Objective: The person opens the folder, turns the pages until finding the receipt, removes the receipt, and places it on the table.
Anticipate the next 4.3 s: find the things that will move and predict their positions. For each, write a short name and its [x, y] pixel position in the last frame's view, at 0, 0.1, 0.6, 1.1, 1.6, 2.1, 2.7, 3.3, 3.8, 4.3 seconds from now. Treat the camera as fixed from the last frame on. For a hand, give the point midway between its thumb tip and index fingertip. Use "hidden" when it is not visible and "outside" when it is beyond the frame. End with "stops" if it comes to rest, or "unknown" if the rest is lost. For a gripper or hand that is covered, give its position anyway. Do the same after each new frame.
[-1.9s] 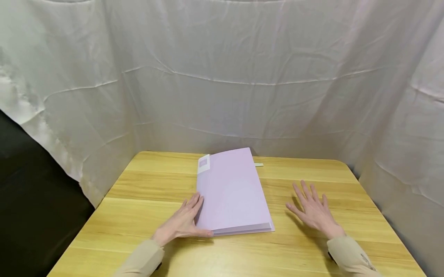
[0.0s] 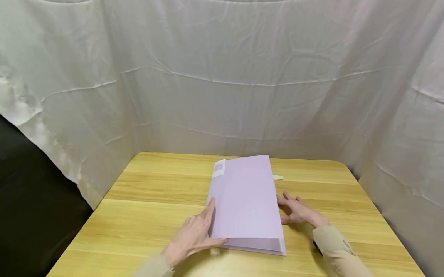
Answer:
lilac folder: [245, 204] [245, 203] [240, 200] [230, 199] [217, 200] [212, 200] [209, 200] [209, 201] stops
left hand: [221, 218] [222, 217] [224, 210] [219, 199] [206, 190] [189, 184] [169, 183] [156, 184] [145, 190] [155, 196]

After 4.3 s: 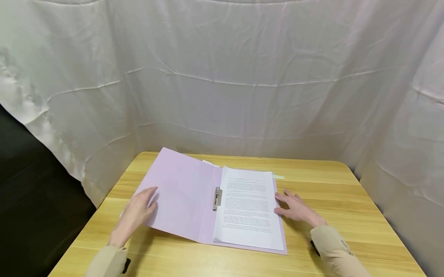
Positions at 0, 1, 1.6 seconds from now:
left hand: [158, 194] [193, 196] [200, 198]

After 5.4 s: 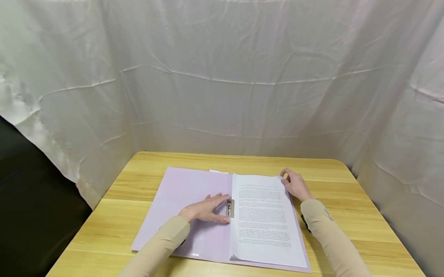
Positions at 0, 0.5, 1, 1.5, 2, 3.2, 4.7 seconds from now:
printed white page: [263, 218] [263, 218] [263, 217] [264, 215] [264, 213] [258, 211] [246, 212]
right hand: [283, 178] [283, 179] [283, 179] [280, 183] [280, 183] [273, 175] [253, 184]

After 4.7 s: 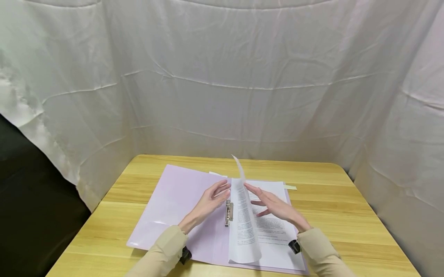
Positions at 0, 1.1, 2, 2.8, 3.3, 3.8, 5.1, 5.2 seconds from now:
printed white page: [244, 214] [232, 210] [221, 212] [209, 215] stops
left hand: [229, 186] [223, 183] [210, 190] [194, 192] [192, 194] [193, 195] [204, 200] [205, 201]
right hand: [251, 186] [246, 193] [252, 194] [259, 192] [266, 191] [272, 186] [276, 185] [275, 184]

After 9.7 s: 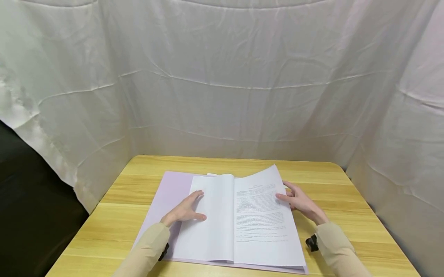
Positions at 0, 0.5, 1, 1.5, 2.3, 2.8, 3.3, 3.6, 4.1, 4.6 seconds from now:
printed white page: [263, 216] [263, 215] [261, 213] [258, 213] [250, 213] [241, 211] [232, 209] [229, 209] [223, 210] [216, 212]
left hand: [206, 205] [206, 203] [210, 199] [213, 195] [224, 191] [228, 186] [225, 184] [223, 185] [217, 188] [206, 191]
right hand: [278, 188] [275, 185] [274, 180] [268, 181] [258, 184] unknown

